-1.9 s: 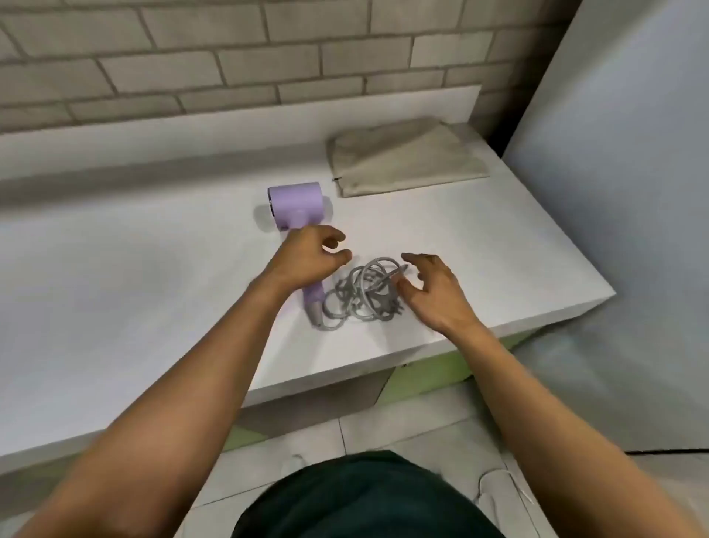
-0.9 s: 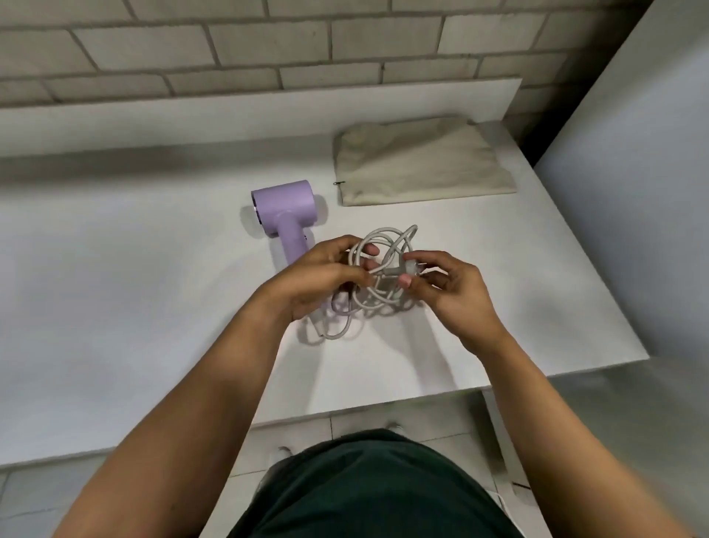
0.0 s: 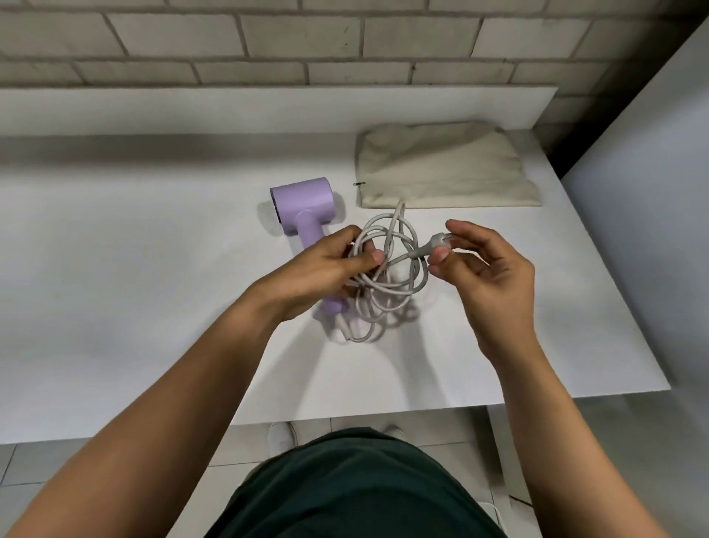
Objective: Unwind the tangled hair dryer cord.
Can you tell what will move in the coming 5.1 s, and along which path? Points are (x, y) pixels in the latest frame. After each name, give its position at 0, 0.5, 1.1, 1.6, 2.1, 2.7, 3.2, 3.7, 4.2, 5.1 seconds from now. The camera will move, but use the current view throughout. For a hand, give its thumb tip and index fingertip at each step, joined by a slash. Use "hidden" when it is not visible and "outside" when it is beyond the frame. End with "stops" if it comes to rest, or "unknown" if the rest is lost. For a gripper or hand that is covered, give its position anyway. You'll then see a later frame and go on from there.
grey hair dryer cord: (388, 266) (372, 287) (381, 283) (375, 308) (368, 329) (355, 322) (359, 321) (364, 325) (368, 320) (374, 318)
left hand: (381, 254)/(374, 261) (393, 236)/(394, 260) (358, 272)/(372, 272) (357, 285)/(360, 284) (353, 286)/(361, 286) (351, 275)/(344, 290) (345, 276)/(347, 286) (311, 203)/(327, 210) (367, 219)/(366, 212) (361, 280)/(343, 292)
right hand: (439, 254)/(448, 231) (401, 294)/(415, 284) (384, 296)/(416, 251) (394, 325)/(383, 265) (380, 331)/(374, 296) (389, 324)/(377, 311) (378, 317)/(376, 285) (378, 310)/(369, 296) (392, 288)/(395, 229) (367, 253)/(368, 240)

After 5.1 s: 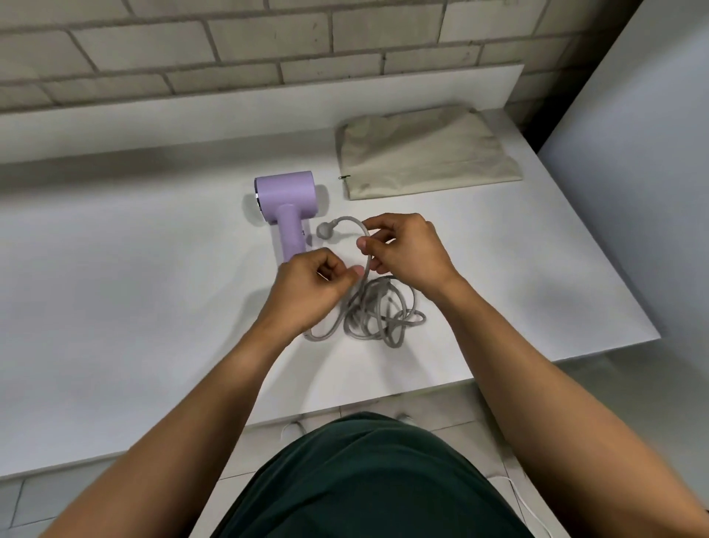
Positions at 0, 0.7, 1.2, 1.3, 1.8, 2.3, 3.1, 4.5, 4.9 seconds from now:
grey hair dryer cord: (377, 302) (367, 295) (383, 325) (385, 316) (384, 306) (378, 309) (367, 294) (374, 284) (380, 276)
left hand: (360, 267)/(344, 281) (359, 318)/(355, 289) (389, 301)/(373, 297) (373, 289)/(365, 292) (373, 276)/(370, 284) (374, 277)/(366, 285) (341, 233)/(350, 258) (359, 223)/(339, 205) (380, 275)/(374, 272)
right hand: (362, 241)/(362, 229) (366, 328)/(371, 315) (399, 298)/(389, 298) (415, 289)/(404, 291) (466, 255)/(456, 247) (424, 273)/(402, 243) (462, 230)/(455, 222) (407, 281)/(391, 270) (401, 273)/(388, 259)

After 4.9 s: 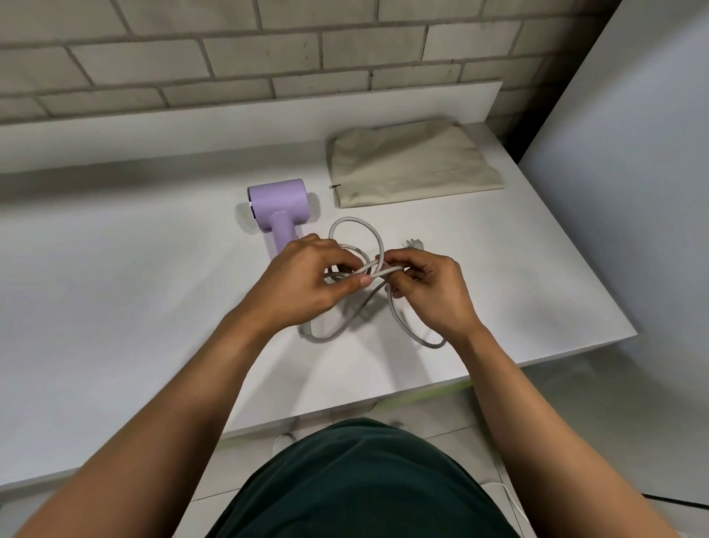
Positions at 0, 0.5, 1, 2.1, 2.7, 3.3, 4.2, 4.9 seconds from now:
grey hair dryer cord: (371, 277) (368, 267) (361, 272) (355, 261) (357, 274) (384, 292) (390, 280) (371, 258)
left hand: (371, 276)/(365, 274) (348, 247)/(348, 250) (375, 242)/(367, 252) (334, 182)/(333, 209) (321, 165)/(355, 217) (367, 279)/(363, 275) (363, 261)/(369, 257) (350, 228)/(354, 228)
right hand: (391, 275)/(378, 261) (389, 245)/(389, 256) (375, 251)/(373, 259) (386, 258)/(388, 251) (399, 238)/(395, 242) (421, 230)/(417, 221) (444, 235)/(442, 240) (410, 230)/(398, 219)

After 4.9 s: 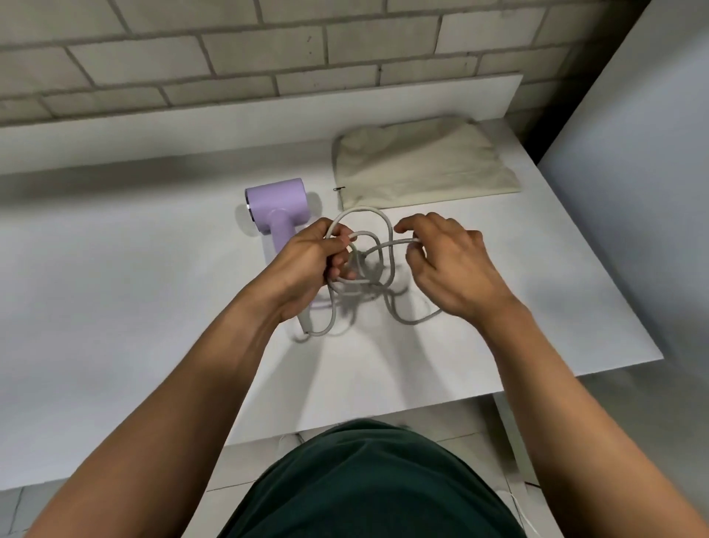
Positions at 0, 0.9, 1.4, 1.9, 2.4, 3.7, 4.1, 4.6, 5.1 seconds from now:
grey hair dryer cord: (368, 272) (370, 290) (361, 305) (359, 305) (357, 285) (353, 279) (347, 280) (362, 282) (355, 271)
left hand: (346, 239)/(351, 239) (346, 211)/(384, 248) (353, 230)/(362, 248) (351, 215)/(351, 243) (327, 189)/(330, 218) (325, 201)/(339, 241) (317, 193)/(334, 240) (384, 263)/(378, 245) (321, 180)/(333, 219)
right hand: (410, 243)/(398, 231) (440, 191)/(435, 219) (453, 215)/(442, 239) (483, 276)/(482, 294) (360, 344)/(371, 307) (393, 284)/(391, 296) (369, 280)/(383, 300) (413, 248)/(398, 267) (407, 256)/(402, 276)

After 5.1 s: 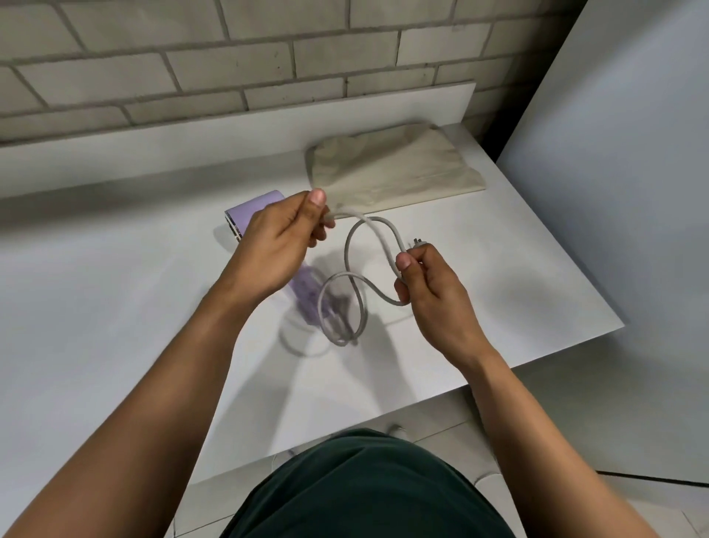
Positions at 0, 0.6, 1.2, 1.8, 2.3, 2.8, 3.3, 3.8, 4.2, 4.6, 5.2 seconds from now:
grey hair dryer cord: (357, 275) (366, 269) (371, 292) (376, 273) (374, 278) (365, 271) (386, 270) (398, 251) (387, 264) (383, 249) (396, 229)
left hand: (318, 190)/(330, 227) (348, 178)/(356, 190) (415, 262)/(418, 207) (391, 181)/(366, 184) (376, 69)/(360, 90) (402, 2)/(420, 40) (375, 67)/(377, 93) (384, 298)/(384, 311) (316, 224)/(320, 242) (338, 158)/(372, 151) (376, 111)/(381, 73)
right hand: (403, 256)/(401, 275) (411, 262)/(402, 278) (418, 263)/(409, 278) (430, 258)/(411, 274) (426, 287)/(425, 302) (350, 257)/(361, 185) (390, 184)/(393, 232) (547, 69)/(539, 135) (507, 137)/(510, 183) (494, 206)/(474, 216) (450, 209)/(436, 224)

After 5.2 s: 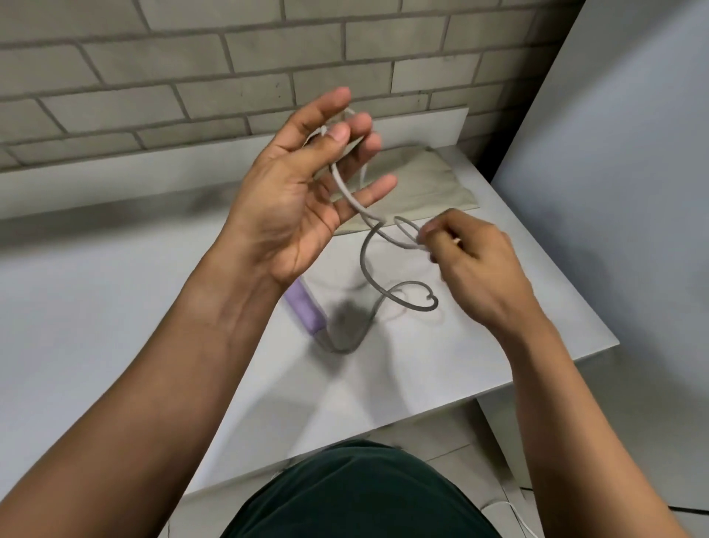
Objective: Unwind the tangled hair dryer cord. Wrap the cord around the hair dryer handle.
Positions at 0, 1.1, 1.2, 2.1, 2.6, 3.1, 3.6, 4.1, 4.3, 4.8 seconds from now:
purple hair dryer: (300, 300) (300, 300) (300, 300) (300, 300) (300, 300) (239, 269) (237, 248) (214, 153) (192, 129) (178, 141)
grey hair dryer cord: (374, 244) (411, 253) (420, 254) (457, 278) (446, 277) (435, 286) (418, 275) (438, 247) (439, 247) (420, 239)
left hand: (350, 137)/(354, 103) (373, 310)/(371, 335) (355, 294)/(362, 334) (337, 341)/(338, 344) (303, 364)/(302, 359) (256, 280)/(241, 296) (274, 261)/(272, 272) (263, 178)/(280, 168) (256, 154)/(250, 144) (244, 163)/(225, 142)
right hand: (427, 225)/(416, 240) (491, 148)/(478, 162) (500, 175)/(483, 184) (359, 343)/(378, 352) (356, 334)/(341, 330) (331, 324)/(327, 318) (309, 283)/(313, 276) (360, 231)/(349, 222) (364, 280)/(352, 269) (364, 275)/(363, 271)

